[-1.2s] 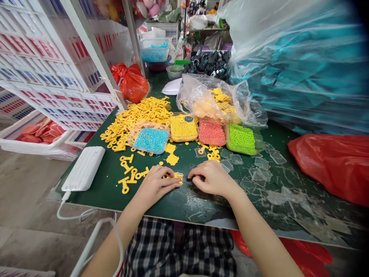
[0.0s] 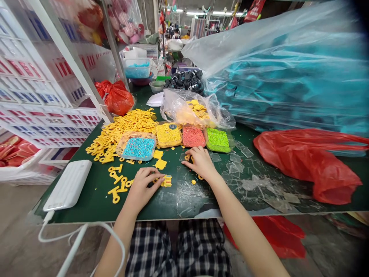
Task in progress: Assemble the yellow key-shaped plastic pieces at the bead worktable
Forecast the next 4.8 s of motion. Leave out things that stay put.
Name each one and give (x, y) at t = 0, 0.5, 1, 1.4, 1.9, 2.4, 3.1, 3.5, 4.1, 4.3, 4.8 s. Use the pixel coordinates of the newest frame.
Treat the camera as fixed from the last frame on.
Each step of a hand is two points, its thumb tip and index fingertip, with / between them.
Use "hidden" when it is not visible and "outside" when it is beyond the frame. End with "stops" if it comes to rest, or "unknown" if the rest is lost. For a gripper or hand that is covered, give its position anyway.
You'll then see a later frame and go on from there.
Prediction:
clear square plastic cover: (187, 158) (169, 168) (162, 178) (162, 179) (163, 183) (163, 189) (163, 190) (159, 186) (164, 182) (166, 182) (170, 189)
left hand: (163, 178)/(165, 177) (165, 182)/(170, 175) (167, 182)/(166, 187) (162, 183)/(157, 192) (163, 185)/(166, 192) (164, 190)/(163, 193) (156, 181)/(153, 193) (151, 180)/(150, 190) (159, 184)/(162, 187) (162, 184)/(169, 186) (163, 193)/(166, 200)
right hand: (182, 161)/(185, 155) (167, 174)/(168, 164) (160, 184)/(154, 176) (159, 187)/(158, 175) (158, 192)/(159, 179) (155, 194)/(155, 182) (159, 198)/(156, 177) (158, 191)/(163, 181) (165, 179)/(164, 182) (165, 176)/(167, 181) (163, 177)/(174, 191)

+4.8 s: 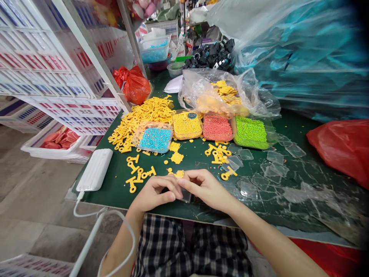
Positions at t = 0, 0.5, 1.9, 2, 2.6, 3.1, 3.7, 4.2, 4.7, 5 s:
yellow grooved plate with key handle: (179, 175) (179, 175) (181, 176) (182, 176) (181, 176) (181, 176) (187, 162) (216, 82) hidden hidden
clear square plastic cover: (184, 194) (172, 184) (182, 176) (183, 176) (183, 176) (183, 176) (188, 163) (216, 81) hidden hidden
left hand: (176, 196)/(180, 201) (165, 186)/(167, 187) (180, 182)/(182, 170) (180, 182)/(182, 169) (179, 179)/(181, 172) (184, 185)/(178, 174) (186, 169)/(186, 160) (163, 148)/(168, 153) (171, 151)/(171, 160) (175, 152)/(173, 159)
right hand: (176, 180)/(191, 193) (173, 201)/(172, 194) (185, 183)/(185, 172) (185, 183)/(186, 172) (184, 184)/(185, 175) (181, 183)/(183, 173) (187, 163)/(188, 164) (217, 74)/(222, 74) (257, 119)/(257, 112) (279, 133)/(274, 133)

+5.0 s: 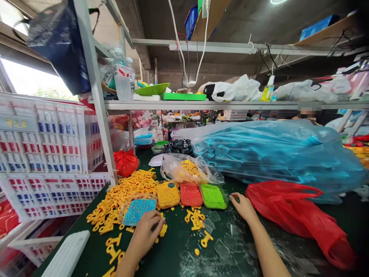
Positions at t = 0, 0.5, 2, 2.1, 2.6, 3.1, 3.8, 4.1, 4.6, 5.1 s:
clear square plastic cover: hidden hidden hidden hidden hidden hidden (234, 213) (228, 208) (169, 240) (171, 248)
left hand: (165, 219)/(162, 229) (162, 215)/(160, 225) (167, 220)/(163, 225) (167, 220)/(164, 225) (166, 219)/(164, 225) (163, 219)/(163, 226) (164, 220)/(163, 227) (164, 217)/(163, 225) (127, 209)/(125, 212) (130, 210)/(127, 212)
right hand: (231, 197)/(230, 197) (229, 228)/(228, 209) (230, 197)/(227, 189) (228, 198)/(225, 192) (234, 215)/(236, 207) (226, 222)/(231, 214) (228, 211)/(235, 215) (225, 207)/(233, 215) (172, 246)/(174, 247) (171, 269)/(175, 260)

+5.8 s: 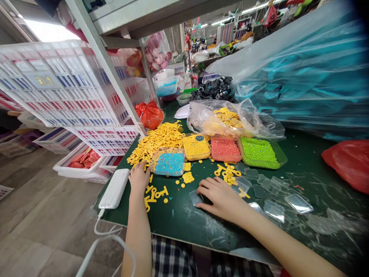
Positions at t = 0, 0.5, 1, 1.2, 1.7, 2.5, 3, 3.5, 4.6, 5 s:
clear square plastic cover: (195, 198) (195, 198) (199, 193) (205, 172) (209, 168) stops
yellow key-shaped piece: hidden (139, 166) (167, 158) (176, 165) (179, 169) (190, 179) (199, 188) (199, 200) (191, 192) (190, 193)
yellow grooved square plate: (188, 178) (188, 178) (188, 178) (188, 178) (199, 186) (228, 229) (224, 229) (210, 214) (199, 196) (198, 196)
left hand: (148, 166)/(146, 161) (144, 163)/(145, 164) (165, 159)/(165, 160) (174, 164)/(175, 163) (178, 167)/(179, 167) (191, 175)/(192, 176) (200, 184)/(202, 185) (203, 203)/(204, 197) (194, 190)/(181, 198) (194, 184)/(187, 191)
right hand: (197, 204)/(200, 196) (196, 205)/(195, 190) (197, 198)/(202, 189) (210, 180)/(201, 168) (197, 194)/(193, 180) (211, 196)/(217, 193) (229, 240)/(225, 223) (208, 232)/(212, 206) (203, 200)/(206, 195) (201, 201)/(203, 194)

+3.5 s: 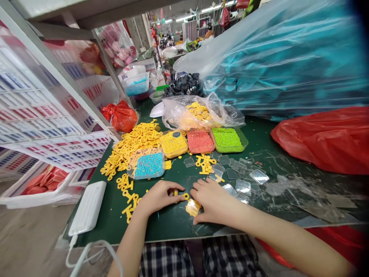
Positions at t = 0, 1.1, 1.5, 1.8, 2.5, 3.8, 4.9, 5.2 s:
yellow key-shaped piece: (183, 196) (174, 190) (174, 192) (171, 192) (171, 192) (175, 190) (173, 189) (172, 189)
yellow grooved square plate: (193, 207) (182, 192) stops
left hand: (185, 199)/(186, 193) (176, 188)/(164, 199) (174, 183)/(170, 191) (146, 159)/(145, 164) (171, 169)/(169, 172) (181, 182)/(181, 183) (180, 181)/(180, 184) (172, 174)/(173, 176)
right hand: (193, 224)/(194, 199) (186, 196)/(188, 190) (185, 197)/(185, 190) (184, 197)/(182, 190) (183, 198)/(185, 188) stops

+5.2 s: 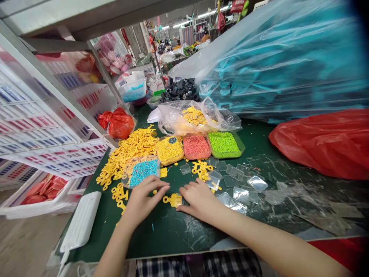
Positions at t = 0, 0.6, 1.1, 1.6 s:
left hand: (166, 185)/(167, 186) (176, 153)/(173, 155) (176, 158)/(174, 157) (180, 183)/(179, 185)

